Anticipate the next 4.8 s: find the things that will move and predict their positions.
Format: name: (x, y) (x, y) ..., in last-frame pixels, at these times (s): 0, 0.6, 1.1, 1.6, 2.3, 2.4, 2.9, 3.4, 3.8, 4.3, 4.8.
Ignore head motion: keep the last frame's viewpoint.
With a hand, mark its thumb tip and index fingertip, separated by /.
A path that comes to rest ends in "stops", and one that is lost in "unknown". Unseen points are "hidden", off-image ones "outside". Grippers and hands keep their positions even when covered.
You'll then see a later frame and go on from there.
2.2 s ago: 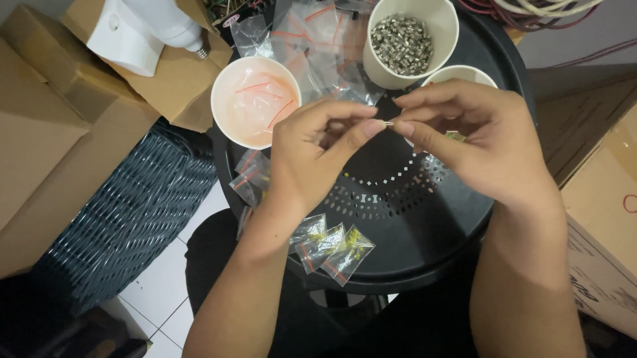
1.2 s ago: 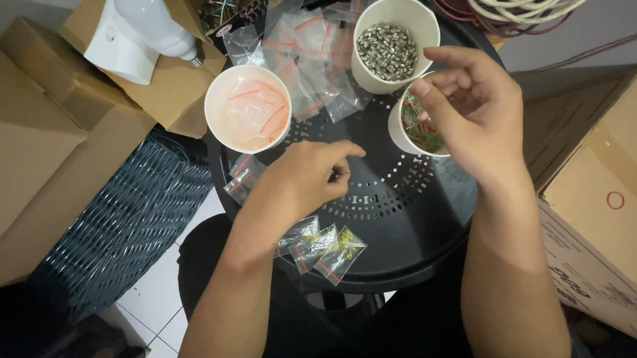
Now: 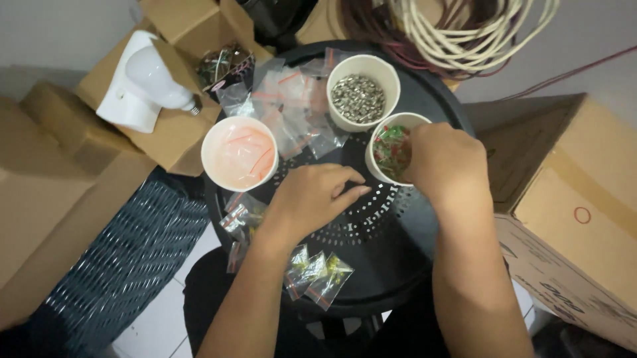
left hand: (360, 189)/(362, 181) (357, 188)/(357, 183) (355, 181)/(355, 180) (323, 152)/(341, 157) (332, 158)/(346, 159) (334, 160)/(346, 164) (311, 152)/(342, 156) (334, 159)/(340, 155) (345, 168)/(342, 162) (343, 167)/(339, 156) (342, 169)/(337, 158)
right hand: (417, 158)/(417, 156) (404, 148)/(410, 131) (395, 171)/(416, 180) (396, 162)/(398, 158) (403, 152)/(402, 152) (410, 164)/(412, 167) (397, 170)/(416, 167) (371, 146)/(376, 124) (359, 151)/(356, 145) (352, 156)/(349, 148) (349, 164)/(348, 156)

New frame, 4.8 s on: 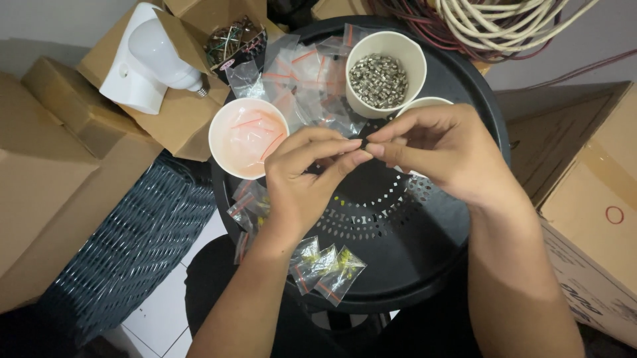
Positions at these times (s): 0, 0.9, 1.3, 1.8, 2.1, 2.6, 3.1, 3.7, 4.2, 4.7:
small yellow LED: (362, 147) hidden hidden (352, 203) (350, 204) stops
left hand: (364, 155)/(359, 143) (374, 184)/(376, 175) (349, 202)/(351, 210) (351, 211)/(350, 205) (362, 195)/(348, 190) (358, 180)/(357, 178) (363, 178)/(358, 182) (363, 181)/(363, 183) (363, 180)/(358, 185) (352, 150)/(359, 129)
right hand: (372, 150)/(371, 141) (446, 71)/(439, 88) (433, 78)/(425, 94) (431, 79)/(427, 99) (422, 155)/(427, 154) (416, 162)/(417, 154) (424, 147)/(419, 146) (416, 168)/(430, 158) (422, 161)/(419, 170) (414, 140)/(411, 140)

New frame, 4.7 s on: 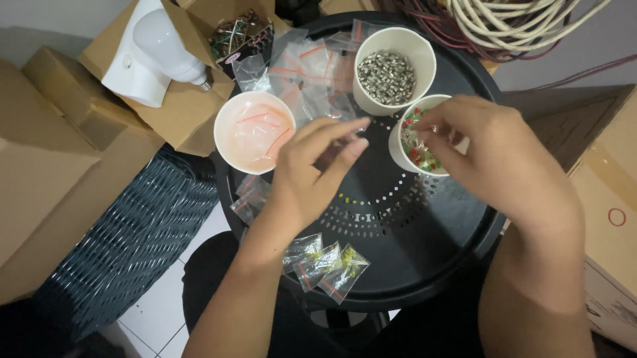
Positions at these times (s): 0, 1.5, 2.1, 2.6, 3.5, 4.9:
small yellow LED: hidden (358, 141) (369, 147) hidden hidden (363, 203)
left hand: (361, 145)/(368, 124) (366, 148)/(361, 131) (364, 153)/(368, 138) (373, 199)/(388, 184) (365, 206)/(373, 186) (367, 182)/(373, 169)
right hand: (423, 137)/(420, 137) (373, 153)/(375, 152) (375, 163)/(371, 166) (450, 65)/(431, 116) (455, 63)/(429, 93) (431, 148)/(430, 137)

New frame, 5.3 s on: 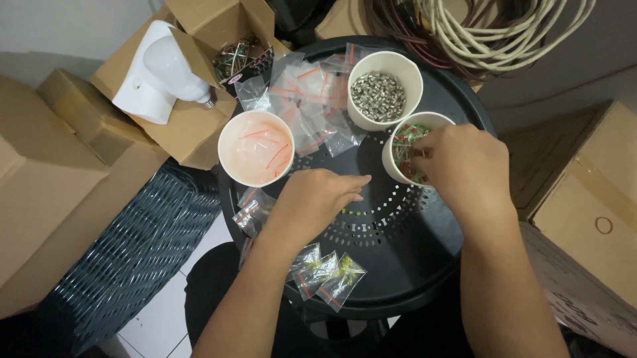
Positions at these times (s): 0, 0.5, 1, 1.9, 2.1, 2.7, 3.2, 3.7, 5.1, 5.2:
small yellow LED: hidden hidden hidden hidden (395, 178) (369, 168) hidden hidden (364, 214) (364, 214)
left hand: (359, 196)/(367, 180) (356, 196)/(366, 179) (359, 198)/(369, 178) (366, 177)/(370, 157) (360, 169)/(361, 158) (367, 171)/(366, 166) (371, 185)/(374, 179) (365, 208)/(369, 210) (369, 188)/(371, 180) (369, 183)/(371, 175)
right hand: (420, 161)/(418, 150) (421, 160)/(422, 146) (412, 157)/(407, 152) (411, 165)/(421, 165) (406, 175)/(419, 170) (379, 182)/(382, 156) (403, 136)/(406, 129) (402, 127)/(405, 126) (431, 162)/(437, 158) (431, 160)/(436, 159)

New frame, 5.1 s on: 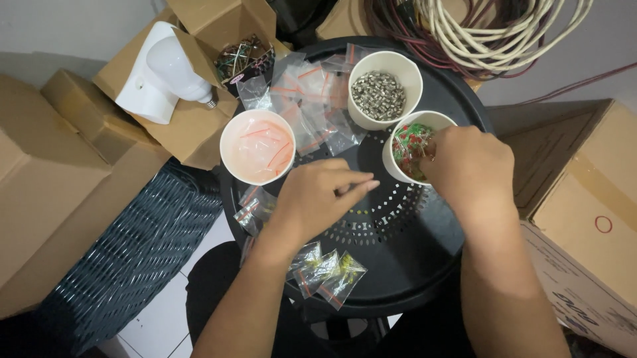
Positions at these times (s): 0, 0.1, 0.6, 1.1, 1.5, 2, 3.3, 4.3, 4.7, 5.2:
small yellow LED: hidden hidden hidden hidden (445, 100) (391, 132) hidden hidden (372, 210) (372, 210)
left hand: (370, 186)/(372, 178) (369, 181)/(371, 173) (370, 181)/(374, 173) (369, 182)/(371, 172) (368, 178)/(371, 169) (357, 159)/(357, 142) (365, 204)/(365, 214) (362, 201)/(367, 197) stops
right hand: (431, 160)/(437, 156) (431, 158)/(436, 157) (440, 160)/(434, 157) (427, 113)/(433, 102) (434, 112)/(437, 71) (401, 148)/(396, 130) (406, 123)/(412, 120) (424, 148)/(423, 139) (429, 142)/(421, 128) (425, 148)/(420, 130)

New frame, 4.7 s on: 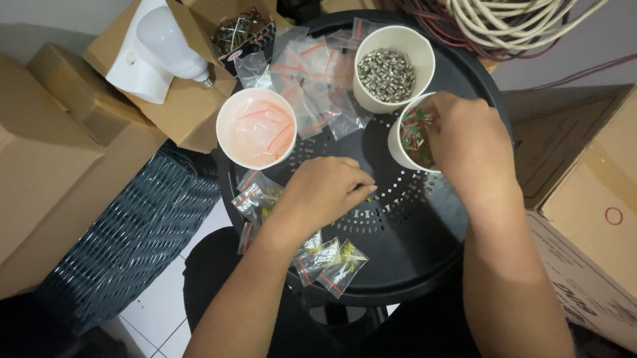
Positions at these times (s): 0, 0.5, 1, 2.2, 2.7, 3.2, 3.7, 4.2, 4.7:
left hand: (365, 186)/(370, 182) (366, 187)/(369, 183) (365, 186)/(370, 182) (370, 185)/(364, 195) (368, 186)/(366, 190) (369, 187)/(366, 192) (364, 185)/(369, 181) (369, 185)/(366, 189) (367, 185)/(365, 191)
right hand: (439, 126)/(431, 112) (434, 133)/(430, 113) (437, 132)/(438, 116) (433, 107)/(439, 93) (440, 138)/(433, 133) (442, 135)/(437, 127) (431, 134)/(435, 119) (429, 134)/(432, 113) (434, 139)/(425, 106)

